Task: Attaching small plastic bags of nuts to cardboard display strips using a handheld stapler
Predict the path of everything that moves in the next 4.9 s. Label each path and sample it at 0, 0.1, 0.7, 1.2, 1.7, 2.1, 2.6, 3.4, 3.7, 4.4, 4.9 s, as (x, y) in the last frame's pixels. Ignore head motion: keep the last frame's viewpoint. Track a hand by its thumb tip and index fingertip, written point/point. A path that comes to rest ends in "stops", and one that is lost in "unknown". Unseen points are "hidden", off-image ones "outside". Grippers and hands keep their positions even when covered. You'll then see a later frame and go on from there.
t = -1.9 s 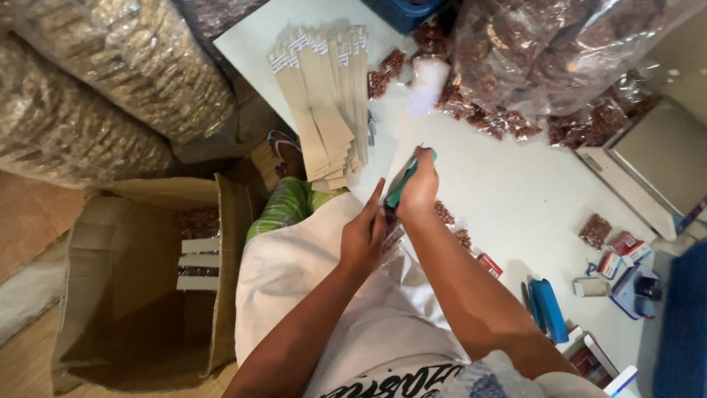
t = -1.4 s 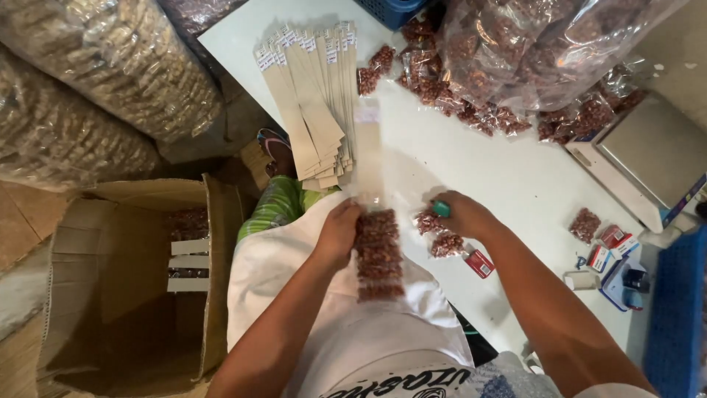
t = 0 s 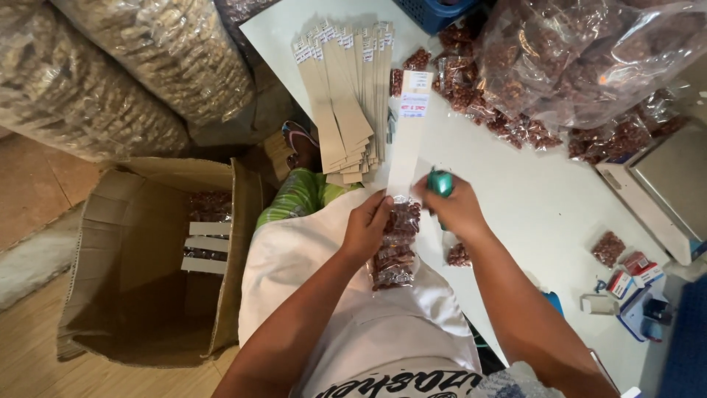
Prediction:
green handheld stapler: (441, 184) (456, 179) (471, 172) (484, 227) (483, 221) (447, 183) (442, 168) (581, 242) (601, 248) (447, 172) (442, 167)
labelled cardboard strip with nut packets: (402, 182) (407, 183) (388, 193) (393, 190) (388, 189) (407, 188) (414, 188) (361, 195) (375, 196) (405, 199) (418, 202)
small clear packet of nuts: (458, 254) (458, 254) (458, 254) (465, 255) (466, 251) (411, 214) (418, 214) (399, 207) (420, 210) hidden hidden
small clear packet of nuts: (608, 248) (608, 248) (608, 248) (608, 248) (608, 248) (608, 248) (608, 248) (608, 231) (573, 232) (415, 202) (433, 208)
left hand: (391, 201)/(394, 191) (392, 205)/(394, 191) (373, 192)/(379, 194) (384, 179)/(387, 188) (389, 185)/(386, 186) (383, 180)/(390, 183) (398, 192)/(404, 164) (359, 182)/(352, 186) (377, 187)/(373, 189) (399, 180)/(402, 178) (415, 189)/(423, 162)
right hand: (416, 191)/(420, 187) (446, 161)/(442, 162) (448, 176)/(458, 175) (474, 241)/(484, 225) (472, 240)/(477, 225) (425, 192)/(428, 180) (453, 135)/(440, 143) (556, 252)/(564, 244) (572, 243)/(594, 256) (417, 182)/(427, 179) (474, 133)/(446, 154)

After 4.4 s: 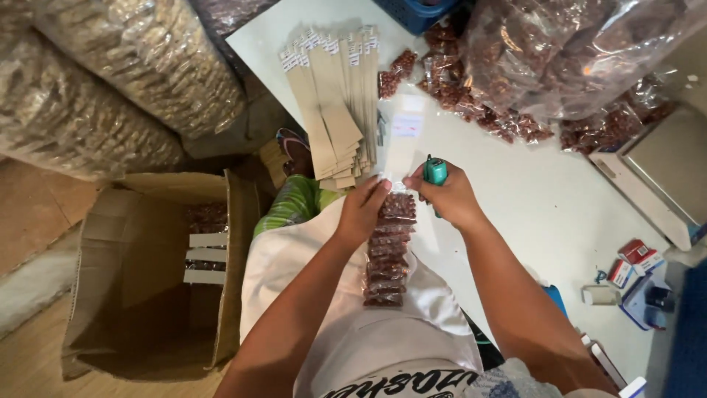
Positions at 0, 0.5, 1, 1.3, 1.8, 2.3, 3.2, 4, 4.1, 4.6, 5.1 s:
green handheld stapler: (435, 172) (429, 168) (519, 147) (580, 114) (543, 94) (619, 55) (513, 182) (442, 176) (433, 179) (432, 167) (415, 162)
labelled cardboard strip with nut packets: (395, 201) (406, 204) (366, 206) (371, 207) (373, 210) (366, 208) (374, 216) (375, 216) (380, 215) (385, 212) (393, 216)
large clear plastic bag of nut packets: (566, 50) (566, 50) (566, 50) outside outside outside (560, 44) stops
small clear packet of nuts: (399, 206) (410, 213) (383, 199) (392, 190) (395, 185) (385, 185) (390, 202) (376, 208) hidden hidden hidden
small clear packet of nuts: hidden hidden hidden hidden hidden hidden hidden (424, 165) (397, 198) (387, 205) (396, 209)
left hand: (388, 183)/(392, 181) (403, 192)/(409, 164) (355, 185)/(352, 199) (366, 176)/(364, 190) (365, 181)/(367, 182) (356, 185)/(350, 199) (367, 188)/(366, 192) (373, 189)/(368, 181) (378, 190)/(375, 183) (376, 183)/(380, 175) (394, 191)/(391, 170)
right hand: (407, 184)/(416, 180) (459, 132)/(433, 155) (516, 128)/(521, 125) (579, 95)/(584, 97) (536, 110)/(548, 85) (601, 56)/(621, 42) (511, 195)/(502, 156) (430, 193)/(430, 175) (417, 202)/(417, 190) (412, 158)/(415, 166) (431, 129)/(414, 128)

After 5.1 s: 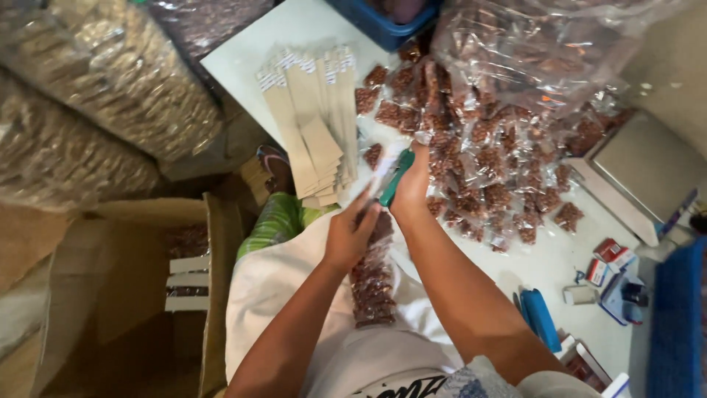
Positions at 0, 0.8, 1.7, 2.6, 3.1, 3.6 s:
green handheld stapler: (397, 177) (438, 183) (395, 165) (402, 324) (383, 295) (370, 287)
labelled cardboard strip with nut packets: (378, 232) (368, 228) (376, 231) (369, 215) stops
small clear packet of nuts: (381, 226) (363, 218) hidden hidden hidden hidden
small clear packet of nuts: hidden (398, 226) (379, 211) (361, 186) (364, 189) (365, 192)
left hand: (378, 207)/(374, 187) (373, 185)/(368, 175) (374, 191)/(376, 176) (356, 162)/(348, 165) (359, 165)/(353, 168) (360, 165)/(354, 167)
right hand: (411, 145)/(394, 144) (418, 204)/(419, 189) (416, 133)/(400, 151) (403, 319)/(381, 301) (385, 312)/(365, 262) (381, 298)/(363, 266)

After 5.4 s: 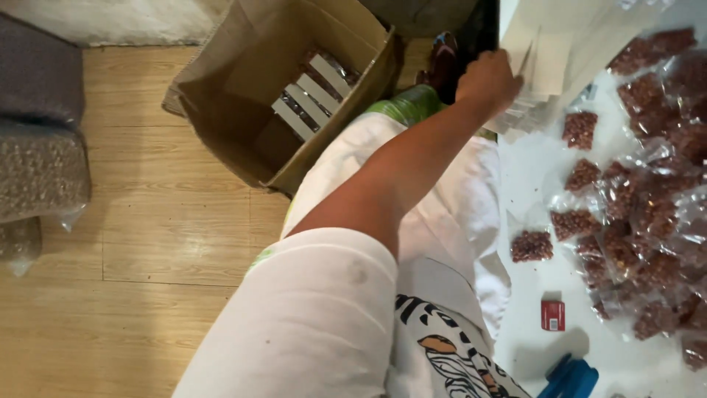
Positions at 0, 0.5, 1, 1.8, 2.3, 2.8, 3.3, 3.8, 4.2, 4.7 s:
green handheld stapler: hidden hidden hidden (570, 236) (582, 212) (653, 198) (577, 187) (566, 247) (612, 199) (666, 188)
labelled cardboard display strip: hidden hidden (521, 57) (549, 47) (610, 109) (680, 82) (695, 100) (587, 52) (630, 102) outside
small clear packet of nuts: (531, 245) (531, 245) (531, 245) (538, 235) (514, 212) (547, 200) (519, 199) (509, 173) hidden hidden
small clear packet of nuts: hidden hidden hidden hidden hidden hidden hidden (530, 229) (532, 198) (572, 193)
left hand: (517, 78)/(504, 66) (505, 96)/(487, 83) (493, 71)/(499, 79) (470, 155)/(473, 153) (530, 179)/(533, 182) (555, 176)/(560, 165) (535, 177)/(534, 167) (518, 152)/(524, 135) (548, 164)/(555, 171) (579, 172)/(603, 150)

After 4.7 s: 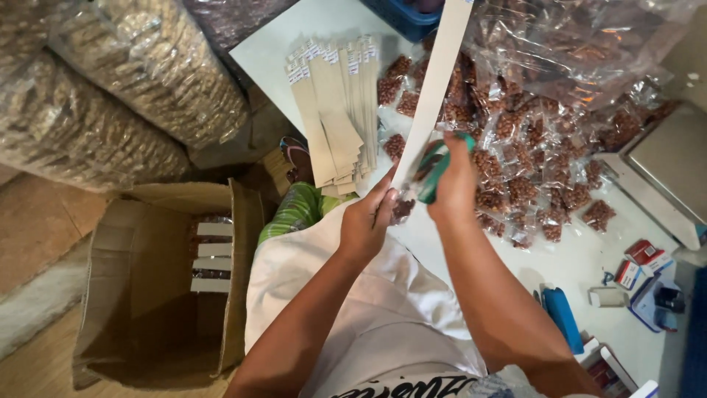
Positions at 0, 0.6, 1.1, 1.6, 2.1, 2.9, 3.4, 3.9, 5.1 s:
green handheld stapler: (441, 167) (468, 169) (459, 193) (459, 172) (440, 182) (433, 188) (429, 183) (418, 174) (409, 183)
labelled cardboard display strip: (433, 88) (384, 118) (402, 123) (433, 99) (472, 114) (390, 147) (391, 133) (421, 115) (373, 157)
small clear packet of nuts: (402, 208) (384, 234) hidden hidden hidden hidden hidden hidden hidden
small clear packet of nuts: hidden (450, 161) (413, 222) (409, 213) (418, 224) hidden hidden hidden hidden
small clear packet of nuts: hidden hidden hidden hidden hidden (400, 230) (397, 219) (400, 213) hidden
left hand: (392, 194)/(394, 170) (373, 205)/(378, 200) (381, 193)/(386, 191) (401, 194)/(400, 179) (406, 210)/(410, 186) (373, 195)/(382, 193) (385, 198)/(388, 185) (392, 203)/(396, 173) (363, 200)/(374, 195)
right hand: (444, 137)/(437, 149) (444, 182)/(471, 168) (436, 208)/(438, 203) (434, 171)/(439, 173) (458, 145)/(440, 161) (415, 205)/(418, 196) (396, 193)/(409, 190) (435, 133)/(421, 151) (389, 201)/(395, 195)

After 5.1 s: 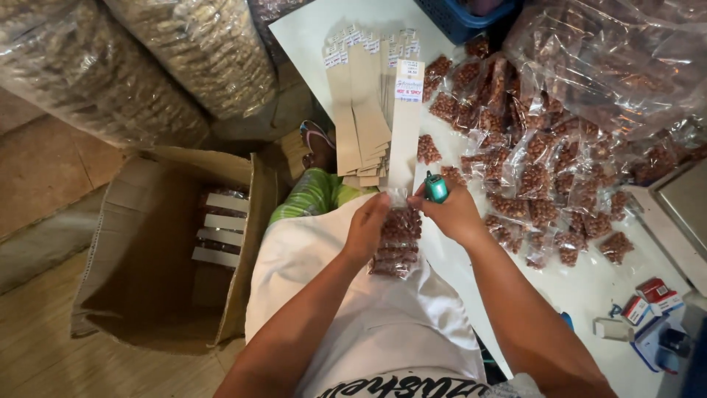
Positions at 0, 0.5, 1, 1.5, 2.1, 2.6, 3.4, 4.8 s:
green handheld stapler: (435, 187) (427, 184) (510, 183) (449, 199) (449, 176) (428, 183) (496, 160) (490, 186)
labelled cardboard display strip: (403, 155) (430, 151) (408, 206) (400, 177) (404, 181) (412, 180) (393, 197) (388, 210)
small clear packet of nuts: (453, 178) (453, 178) (453, 178) (453, 178) hidden hidden (447, 176) (393, 222)
small clear packet of nuts: (401, 222) (411, 226) (412, 237) hidden hidden hidden hidden hidden
left hand: (386, 197)/(398, 193) (403, 209)/(407, 182) (404, 216)/(402, 214) (390, 210)/(391, 196) (393, 214)/(393, 191) (405, 214)/(404, 196) (397, 196)/(388, 190) (380, 193)/(376, 194)
right hand: (413, 201)/(419, 196) (437, 142)/(429, 159) (493, 197)/(527, 184) (428, 215)/(433, 205) (423, 166)/(430, 174) (436, 142)/(432, 156) (474, 174)/(480, 169) (470, 199)/(487, 197)

